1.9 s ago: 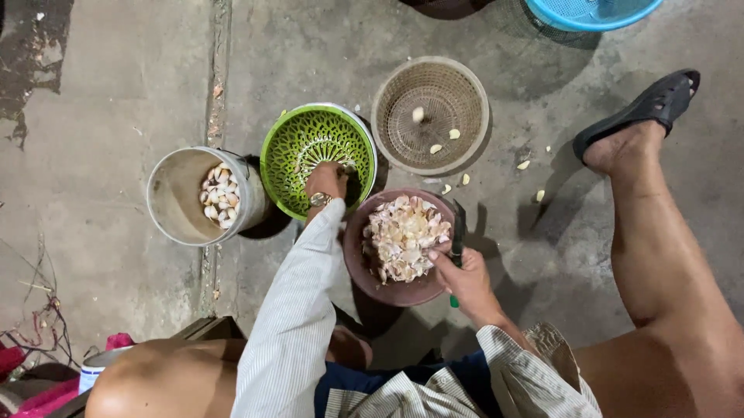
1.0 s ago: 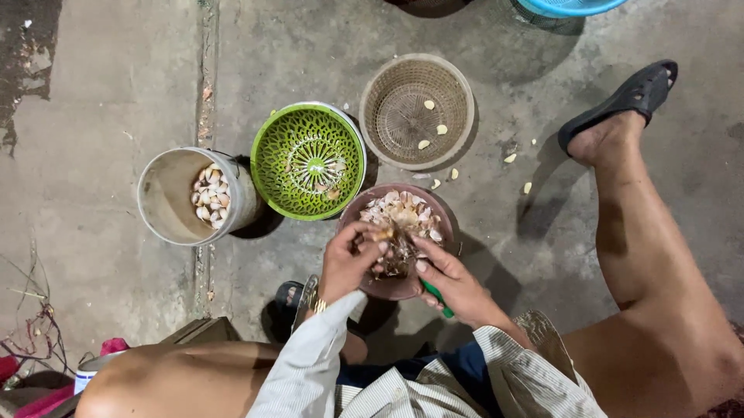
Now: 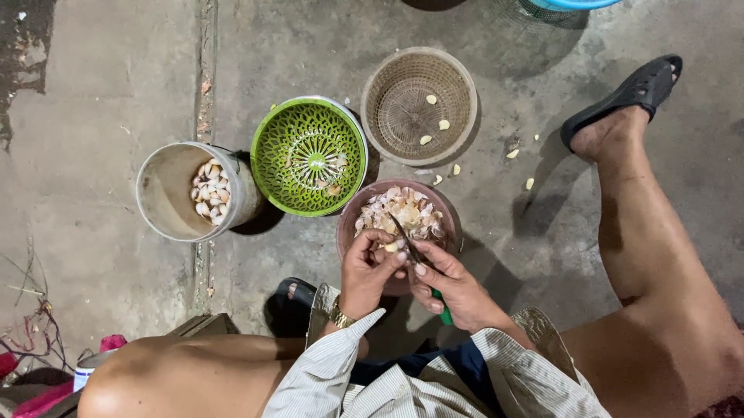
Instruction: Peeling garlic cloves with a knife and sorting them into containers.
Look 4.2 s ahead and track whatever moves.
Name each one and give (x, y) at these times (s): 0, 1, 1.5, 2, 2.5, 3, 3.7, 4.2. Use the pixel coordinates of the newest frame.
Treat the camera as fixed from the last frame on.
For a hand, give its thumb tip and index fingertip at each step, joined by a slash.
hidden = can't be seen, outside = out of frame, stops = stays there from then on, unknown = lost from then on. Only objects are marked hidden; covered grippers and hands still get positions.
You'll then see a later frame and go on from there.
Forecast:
garlic clove: (391, 247) (398, 242) (397, 242) (396, 246) (389, 240) (397, 246) (412, 148) (416, 127)
left hand: (401, 255)/(390, 241) (396, 249)/(390, 233) (391, 246)/(388, 230) (391, 250)/(386, 232) (389, 248)/(390, 230) (400, 255)/(389, 244) (397, 157)/(394, 145) (339, 172)/(341, 168)
right hand: (418, 265)/(410, 242) (419, 269)/(410, 238) (422, 265)/(416, 231) (423, 264)/(419, 233) (422, 261)/(411, 227) (418, 281)/(404, 243) (428, 244)/(425, 220) (416, 255)/(416, 223)

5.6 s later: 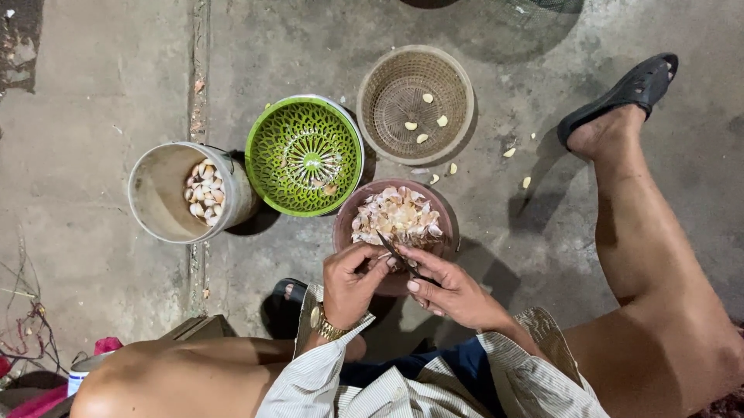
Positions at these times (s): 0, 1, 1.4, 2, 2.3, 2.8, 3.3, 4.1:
green-handled knife: (407, 265) (421, 276) (418, 269) (416, 266) (421, 264) (418, 271) (422, 266) (424, 258)
garlic clove: (387, 259) (390, 248) (391, 249) (391, 244) (377, 233) (396, 247) stops
left hand: (392, 257)/(389, 256) (393, 254)/(389, 242) (392, 257)/(382, 246) (392, 247)/(389, 234) (369, 241)/(372, 225) (396, 256)/(387, 236) stops
right hand: (412, 283)/(400, 250) (411, 267)/(405, 248) (415, 280)/(407, 244) (412, 271)/(404, 244) (420, 274)/(417, 243) (412, 281)/(403, 239) (415, 266)/(406, 232) (421, 251)/(416, 227)

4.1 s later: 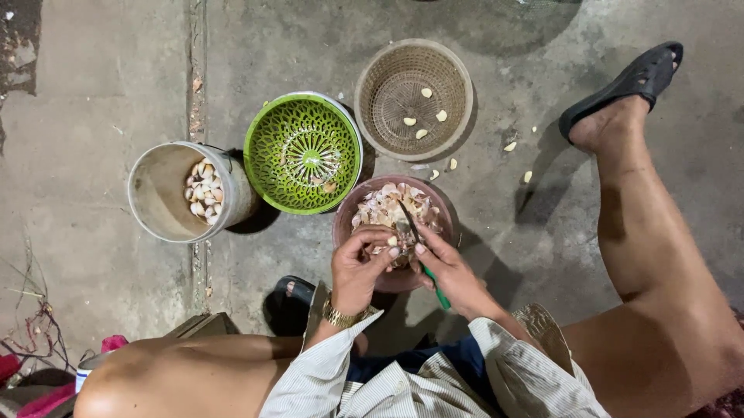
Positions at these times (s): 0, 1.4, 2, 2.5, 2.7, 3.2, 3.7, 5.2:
green-handled knife: (423, 254) (416, 258) (407, 269) (411, 271) (405, 265) (406, 258) (419, 266) (422, 274)
garlic clove: (392, 240) (377, 116) stops
garlic clove: hidden (341, 175) (387, 251) (384, 249) (382, 252) (386, 257) (390, 246) (382, 242)
left hand: (394, 248)/(387, 233) (345, 178)/(337, 168) (379, 251)/(378, 238) (385, 250)/(387, 240) (386, 255)/(383, 249) (393, 255)/(389, 255) (397, 260)/(387, 244) (382, 249)/(383, 229)
right hand: (419, 247)/(415, 223) (414, 252)/(405, 227) (408, 269)/(396, 246) (410, 274)/(398, 243) (408, 280)/(396, 246) (408, 274)/(397, 245) (416, 268)/(409, 244) (415, 279)/(403, 243)

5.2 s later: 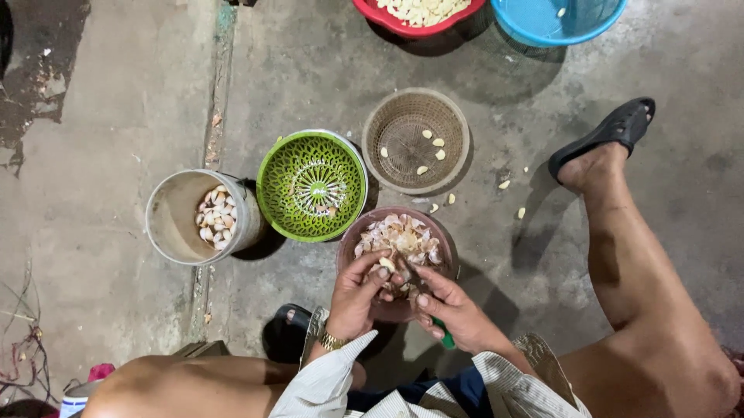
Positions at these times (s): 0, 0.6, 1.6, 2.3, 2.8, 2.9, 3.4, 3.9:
green-handled knife: (424, 296) (416, 293) (416, 297) (420, 285) (419, 301) (422, 295) (428, 279) (426, 280)
garlic clove: (387, 265) (393, 264) (387, 265) (389, 266) (389, 269) (391, 270) (378, 265) (385, 220)
left hand: (387, 271)/(388, 253) (391, 271)/(387, 258) (394, 275)/(383, 263) (385, 269)/(383, 253) (390, 279)/(383, 261) (390, 274)/(383, 258) (376, 269)/(374, 248) (379, 214)/(385, 213)
right hand: (418, 300)/(406, 267) (412, 296)/(398, 264) (407, 302)/(397, 264) (414, 286)/(408, 251) (408, 303)/(400, 265) (413, 294)/(403, 259) (423, 279)/(417, 246) (422, 268)/(421, 253)

